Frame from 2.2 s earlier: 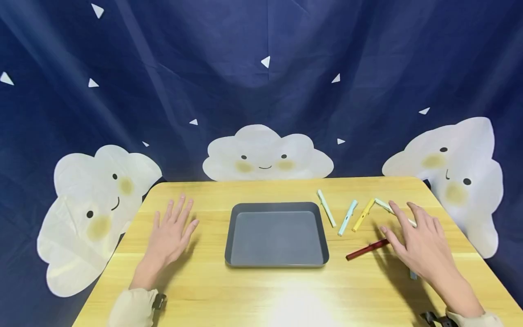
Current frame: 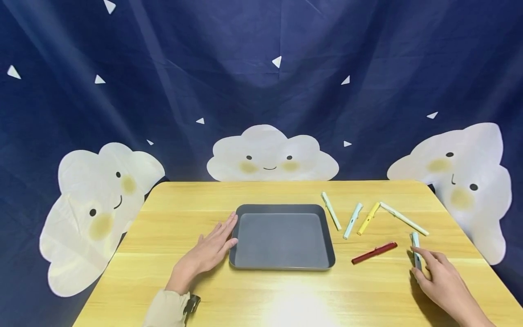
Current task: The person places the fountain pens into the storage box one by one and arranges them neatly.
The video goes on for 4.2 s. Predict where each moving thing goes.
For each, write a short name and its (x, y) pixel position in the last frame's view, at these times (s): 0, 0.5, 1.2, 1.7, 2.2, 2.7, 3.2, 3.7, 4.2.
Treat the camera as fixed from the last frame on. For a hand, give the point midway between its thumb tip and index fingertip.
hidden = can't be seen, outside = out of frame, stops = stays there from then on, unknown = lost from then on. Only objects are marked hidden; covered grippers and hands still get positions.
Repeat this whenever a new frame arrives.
light blue fountain pen: (417, 256) (417, 255) (420, 249) (415, 244) (399, 239) (378, 227) (359, 221) (342, 217) (328, 213)
right hand: (412, 259) (414, 267) (419, 264) (410, 259) (396, 251) (376, 239) (358, 231) (340, 228) (326, 223)

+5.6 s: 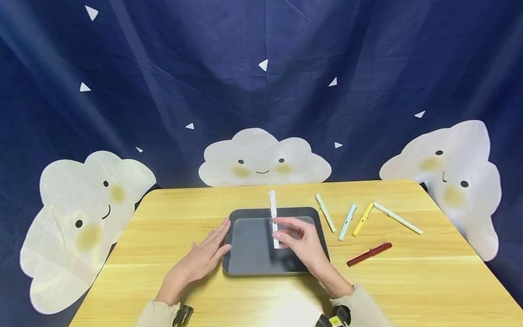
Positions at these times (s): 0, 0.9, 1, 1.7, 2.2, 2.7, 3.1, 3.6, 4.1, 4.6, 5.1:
light blue fountain pen: (275, 219) (258, 224) (256, 225) (248, 235) (245, 239) (243, 242) stops
right hand: (271, 230) (255, 234) (253, 235) (244, 243) (241, 246) (239, 250) (238, 251) (235, 249) (239, 245) (250, 241) (261, 244)

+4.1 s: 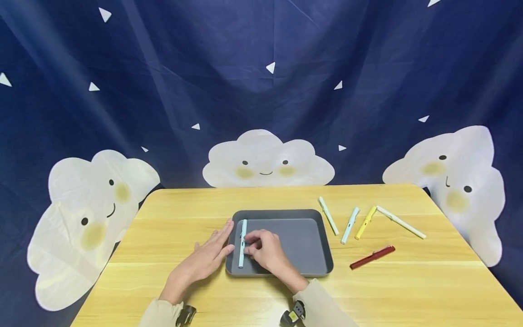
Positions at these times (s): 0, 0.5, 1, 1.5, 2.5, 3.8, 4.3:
right hand: (243, 245) (254, 242) (265, 245) (282, 236) (323, 209) (326, 223) (327, 223)

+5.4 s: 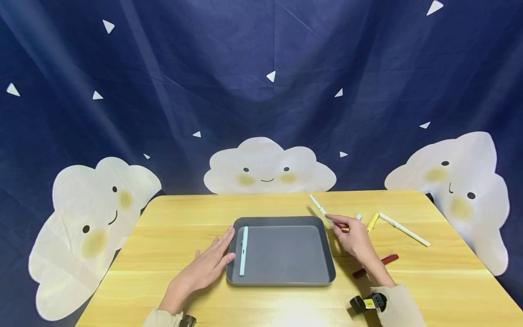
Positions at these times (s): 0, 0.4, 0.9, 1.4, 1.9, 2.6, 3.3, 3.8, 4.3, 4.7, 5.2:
pale green fountain pen: (324, 213) (323, 211) (317, 212) (308, 215) (304, 219) (292, 227) (279, 236) (269, 241) (260, 244) stops
right hand: (330, 222) (327, 222) (312, 225) (301, 230) (299, 229) (288, 236) (275, 244) (265, 249) (256, 250) (254, 250) (253, 254)

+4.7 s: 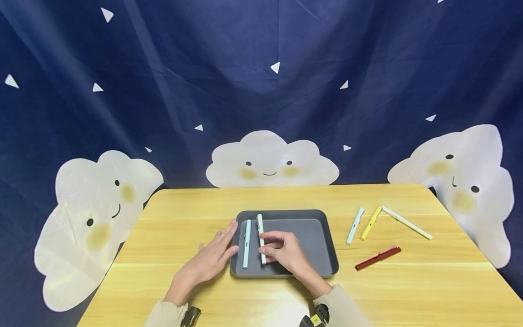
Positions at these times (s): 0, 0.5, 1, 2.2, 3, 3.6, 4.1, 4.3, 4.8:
right hand: (257, 244) (256, 248) (255, 247) (253, 248) (251, 248) (262, 246) (277, 246) (286, 243) (306, 227)

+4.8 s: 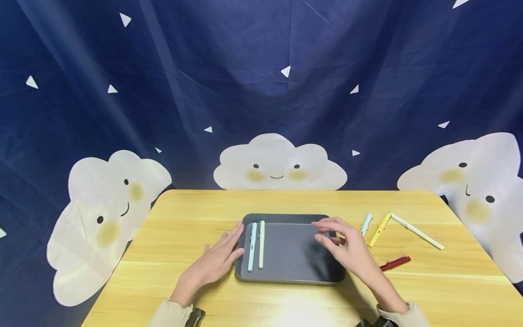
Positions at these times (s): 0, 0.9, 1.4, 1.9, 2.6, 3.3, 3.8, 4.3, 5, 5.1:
pale green fountain pen: (418, 232) (418, 232) (418, 232) (418, 232) (415, 229) (415, 230) (416, 230) (417, 227) (412, 219) (411, 218)
right hand: (313, 232) (361, 212) (382, 212) (406, 216) (413, 227) (413, 234) (418, 234) (420, 231) (408, 223) (407, 222)

